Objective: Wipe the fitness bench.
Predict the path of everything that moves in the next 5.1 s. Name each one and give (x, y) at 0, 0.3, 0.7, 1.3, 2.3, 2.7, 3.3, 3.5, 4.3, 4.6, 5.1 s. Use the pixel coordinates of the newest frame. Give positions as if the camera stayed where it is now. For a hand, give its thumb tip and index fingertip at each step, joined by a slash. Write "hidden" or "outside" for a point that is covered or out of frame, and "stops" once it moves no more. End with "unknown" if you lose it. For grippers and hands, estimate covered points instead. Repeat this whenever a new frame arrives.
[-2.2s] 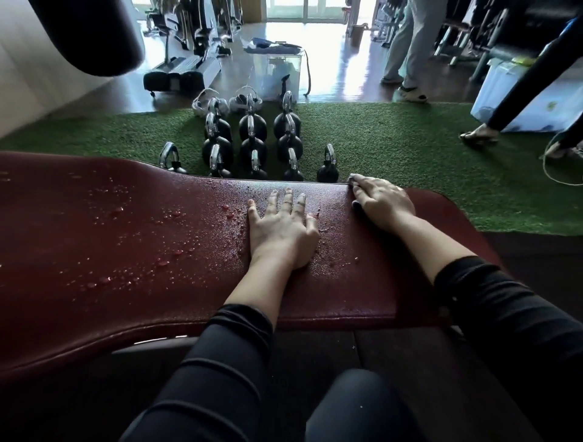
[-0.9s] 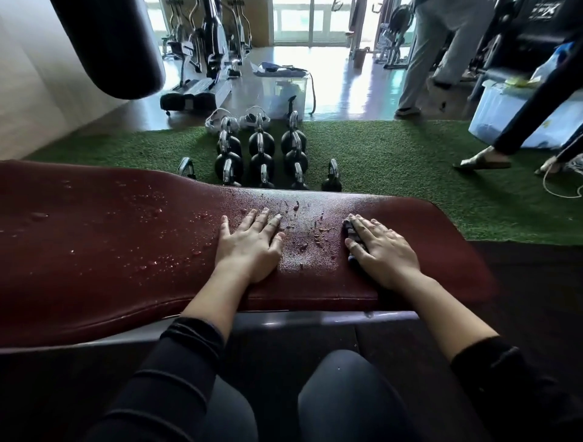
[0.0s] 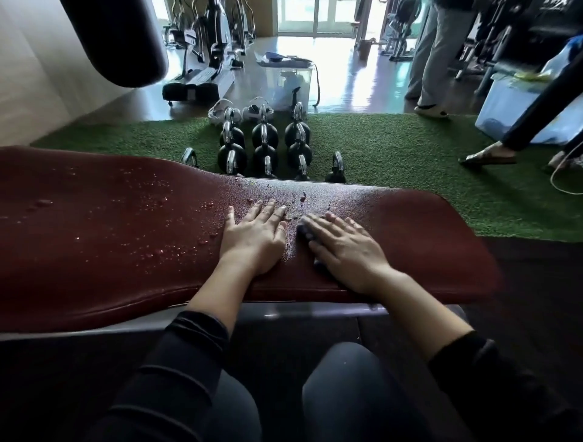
purple and white checkered cloth: (309, 237) (354, 257) (288, 257) (307, 226) (294, 209) (287, 183) (258, 181) (290, 190) (241, 226) (218, 221) (213, 276)
left hand: (283, 220)/(283, 199) (283, 221)/(284, 198) (275, 213)/(279, 199) (250, 208)/(244, 187) (249, 208)/(244, 185) (247, 208)/(241, 185) (246, 208)/(238, 185) (245, 208)/(239, 185) (148, 235)/(150, 208) (141, 231)/(147, 207) (133, 229)/(143, 208)
right hand: (307, 242)/(301, 214) (357, 261)/(343, 236) (292, 260)/(277, 233) (313, 234)/(299, 202) (291, 212)/(285, 190) (285, 182)/(281, 169) (258, 180)/(255, 167) (288, 188)/(285, 173) (238, 231)/(235, 202) (216, 224)/(212, 199) (218, 281)/(195, 255)

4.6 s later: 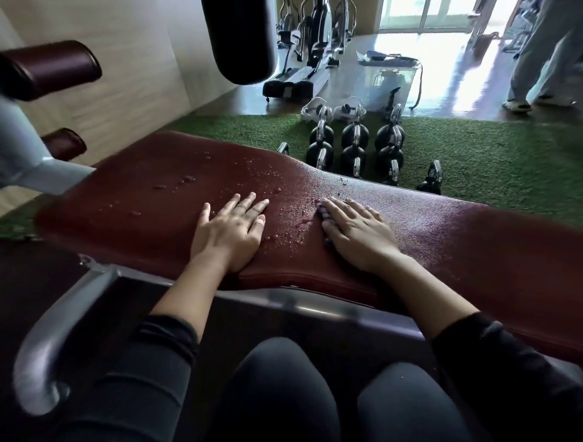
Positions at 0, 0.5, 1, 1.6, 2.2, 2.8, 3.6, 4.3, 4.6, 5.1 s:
purple and white checkered cloth: (325, 217) (321, 268) (281, 258) (268, 245) (298, 217) (290, 199) (277, 193) (296, 186) (306, 165) (281, 167)
left hand: (261, 215)/(266, 194) (255, 212)/(263, 194) (254, 210)/(262, 195) (251, 206)/(263, 194) (261, 190)/(258, 174) (261, 184)/(262, 163) stops
right hand: (324, 220)/(322, 194) (326, 274)/(306, 245) (289, 265)/(276, 236) (272, 253)/(260, 227) (302, 224)/(292, 194) (287, 207)/(292, 179) (279, 196)/(276, 173) (290, 188)/(296, 170) (303, 163)/(306, 151) (279, 165)/(282, 149)

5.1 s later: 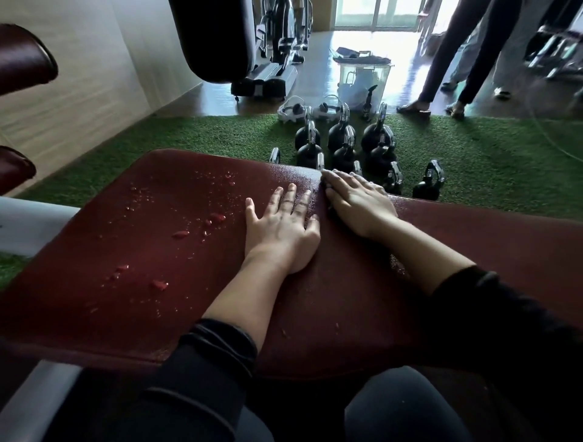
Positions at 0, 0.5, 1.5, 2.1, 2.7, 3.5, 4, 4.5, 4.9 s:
purple and white checkered cloth: (327, 190) (319, 224) (305, 176) (299, 172) (280, 174) (286, 238) (225, 328) (192, 330) (258, 260)
left hand: (313, 212)/(307, 184) (296, 205)/(290, 183) (238, 206)/(231, 178) (237, 206)/(232, 178) (237, 207)/(232, 178) (172, 242)/(171, 210) (169, 241)/(171, 210) stops
right hand: (327, 189)/(324, 167) (319, 229)/(314, 198) (306, 180)/(300, 160) (300, 174)/(294, 156) (277, 174)/(275, 154) (286, 247)/(277, 212) (234, 342)/(205, 304) (194, 339)/(170, 296) (261, 267)/(240, 236)

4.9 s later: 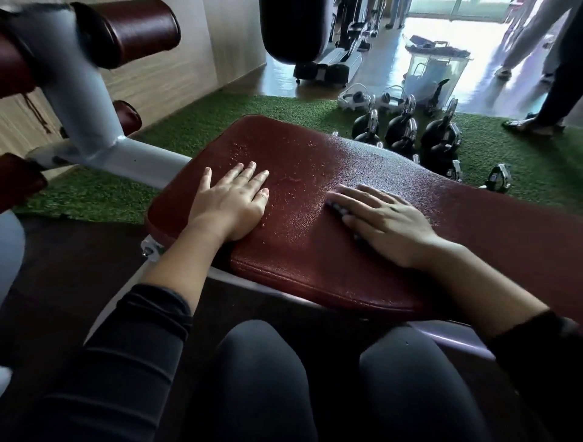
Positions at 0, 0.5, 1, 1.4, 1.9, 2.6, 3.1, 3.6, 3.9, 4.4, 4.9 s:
purple and white checkered cloth: (341, 211) (340, 218) (277, 191) (302, 135) (258, 148) (257, 142) (296, 157) (264, 133) (224, 145) (227, 141) (245, 130)
left hand: (264, 187)/(265, 164) (249, 177)/(246, 156) (234, 164)/(228, 142) (234, 161)/(230, 139) (234, 162)/(230, 139) (233, 163)/(229, 140) (232, 162)/(228, 139) (223, 160)/(204, 135) stops
right hand: (345, 216)/(326, 190) (342, 233)/(317, 210) (280, 196)/(264, 166) (301, 133)/(298, 116) (257, 149)/(248, 127) (257, 142)/(249, 122) (290, 163)/(288, 132) (256, 116)/(256, 110) (220, 143)/(209, 128) (225, 137)/(216, 120) (239, 125)/(234, 111)

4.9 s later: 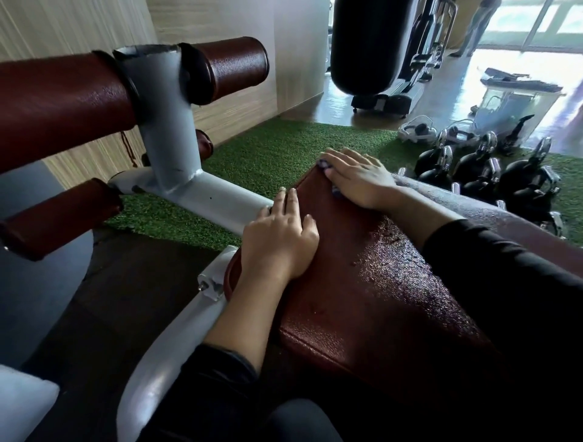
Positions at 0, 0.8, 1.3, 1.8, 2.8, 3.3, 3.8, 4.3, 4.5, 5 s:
purple and white checkered cloth: (329, 173) (359, 248) (305, 339) (304, 313) (371, 268) (343, 260) (354, 243) (331, 197) (317, 217) (320, 196)
left hand: (306, 210)/(289, 182) (284, 236)/(279, 206) (274, 235)/(278, 211) (272, 235)/(278, 211) (270, 233)/(278, 210) (270, 233)/(278, 210) (329, 217)/(308, 199) (351, 203)/(329, 172) (331, 222)/(320, 191) (331, 197)/(321, 172)
right hand: (326, 169)/(319, 152) (359, 250)/(342, 217) (318, 348)/(279, 304) (307, 313)/(274, 271) (376, 267)/(350, 238) (350, 263)/(326, 227) (401, 231)/(388, 217) (401, 236)/(392, 215) stops

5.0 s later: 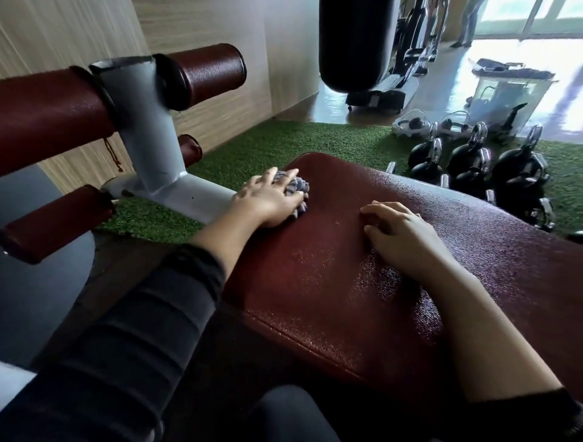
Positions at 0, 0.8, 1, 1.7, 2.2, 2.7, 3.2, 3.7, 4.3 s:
purple and white checkered cloth: (292, 190) (306, 199) (306, 199) (282, 201) (311, 228) (277, 255) (230, 214) (235, 207) (301, 241)
left hand: (302, 191)/(295, 168) (283, 207)/(270, 172) (236, 243)/(229, 216) (206, 248)/(206, 227) (194, 251)/(212, 232) (195, 246)/(217, 232) (189, 248)/(220, 239) (206, 252)/(222, 255) (257, 239)/(251, 214)
right hand: (364, 224)/(359, 205) (364, 225)/(359, 206) (335, 210)/(335, 185) (271, 211)/(276, 178) (311, 239)/(299, 209) (284, 267)/(263, 231) (225, 219)/(221, 208) (227, 211)/(225, 196) (296, 247)/(288, 217)

